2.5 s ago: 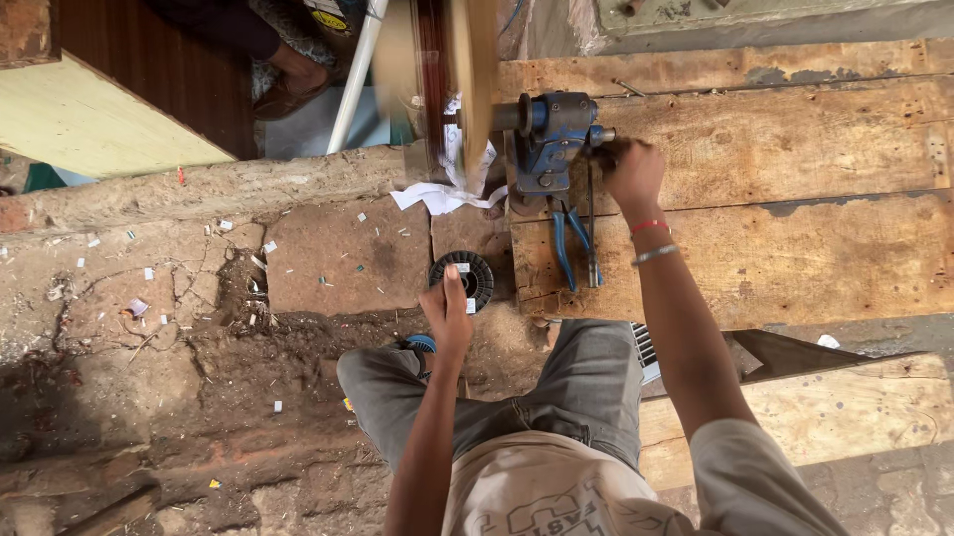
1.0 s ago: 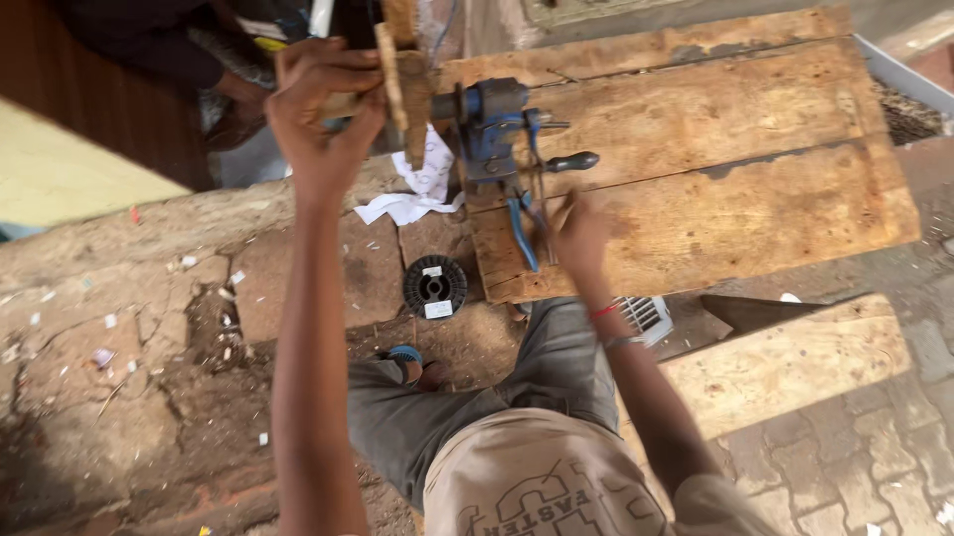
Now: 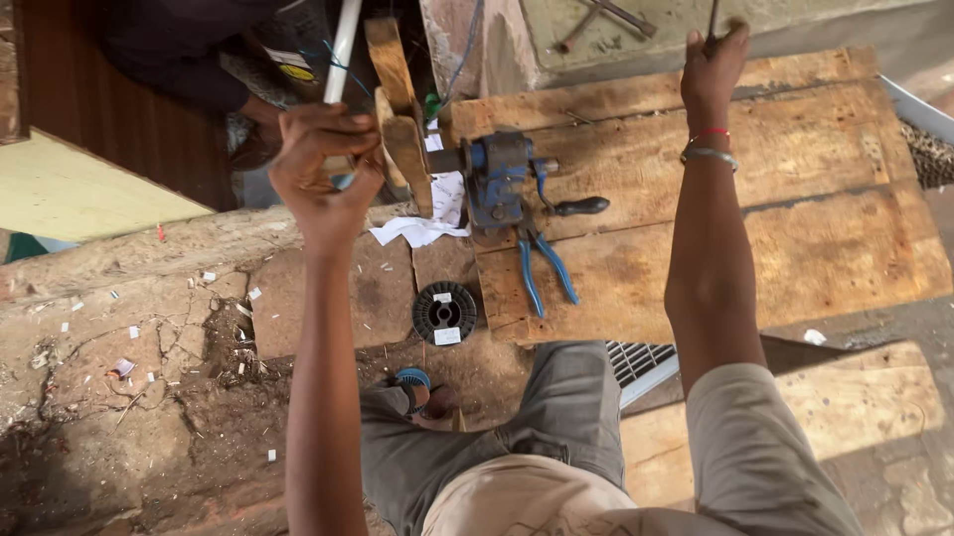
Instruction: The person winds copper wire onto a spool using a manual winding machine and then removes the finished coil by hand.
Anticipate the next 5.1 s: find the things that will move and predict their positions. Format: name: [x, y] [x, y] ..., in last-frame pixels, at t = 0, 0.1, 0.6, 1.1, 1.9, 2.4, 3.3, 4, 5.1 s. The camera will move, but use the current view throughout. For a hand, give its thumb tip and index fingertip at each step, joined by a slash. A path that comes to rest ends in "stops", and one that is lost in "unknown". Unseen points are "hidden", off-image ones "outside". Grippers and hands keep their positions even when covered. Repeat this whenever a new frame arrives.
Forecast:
copper wire coil: hidden hidden hidden hidden hidden hidden [373, 217] [371, 191] [355, 160]
wooden winding frame with pegs: [400, 127] [399, 130] hidden hidden hidden hidden [419, 192] [418, 175] [408, 137]
thin metal socket wrench rod: [713, 22] [655, 47] stops
left hand: [371, 141]/[367, 142] [370, 149]/[366, 147] [350, 159]/[350, 122] [337, 163]/[341, 156] [332, 167]/[342, 150] [346, 190]/[342, 161] [283, 246]/[312, 239] [370, 227]/[381, 229] [353, 104]/[372, 126]
right hand: [692, 30]/[726, 17] [714, 14]/outside [351, 153]/[314, 120] [354, 147]/[359, 147] [361, 145]/[367, 148] [349, 162]/[348, 144] [470, 404]/[458, 401] [464, 214]/[468, 214] [423, 241]/[397, 235]

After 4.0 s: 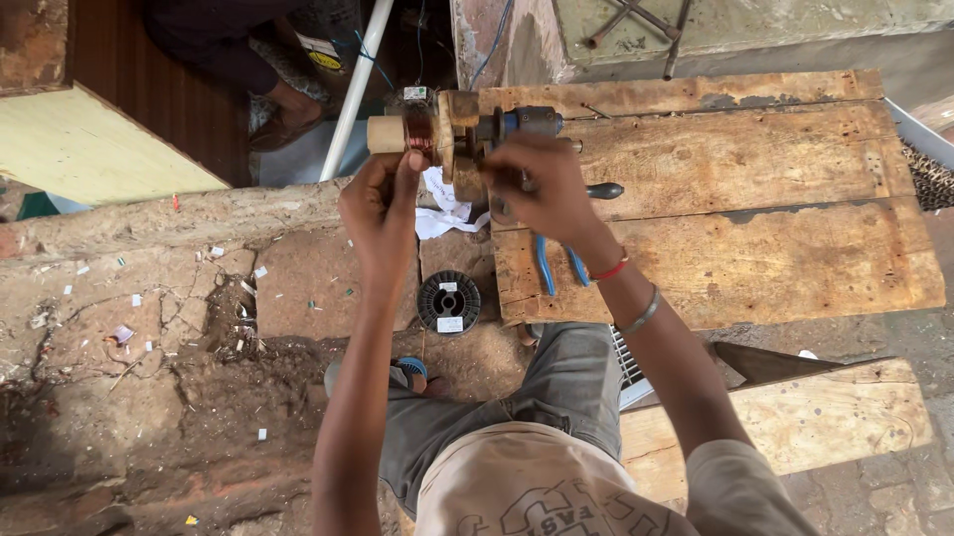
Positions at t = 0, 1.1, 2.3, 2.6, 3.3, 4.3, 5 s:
copper wire coil: [417, 130] [408, 95] [414, 108] [409, 120] [345, 172] [468, 303] [481, 333]
wooden winding frame with pegs: [452, 137] [447, 99] [449, 94] [451, 95] [453, 121] stops
left hand: [413, 161]/[421, 169] [415, 39]/[425, 69] outside/[417, 30] outside/[394, 26] [254, 50]/[277, 103] [461, 291]/[461, 290] [449, 294]/[481, 280]
right hand: [495, 169]/[498, 170] [450, 199]/[425, 194] [435, 193]/[408, 181] [432, 191]/[408, 181] [411, 209]/[397, 208] [502, 291]/[482, 281] [500, 272]/[495, 254]

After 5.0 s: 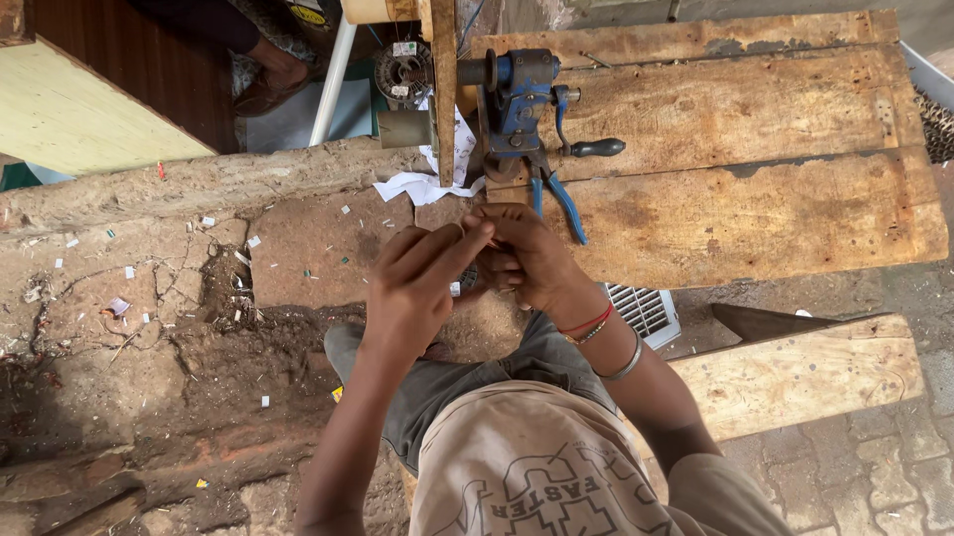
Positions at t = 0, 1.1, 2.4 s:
copper wire coil: [470, 283] [471, 306] [540, 110]
left hand: [437, 245]/[468, 228] [455, 263]/[459, 260] [481, 257]/[488, 242]
right hand: [488, 221]/[483, 203] [479, 240]/[486, 263] [579, 184]/[562, 184]

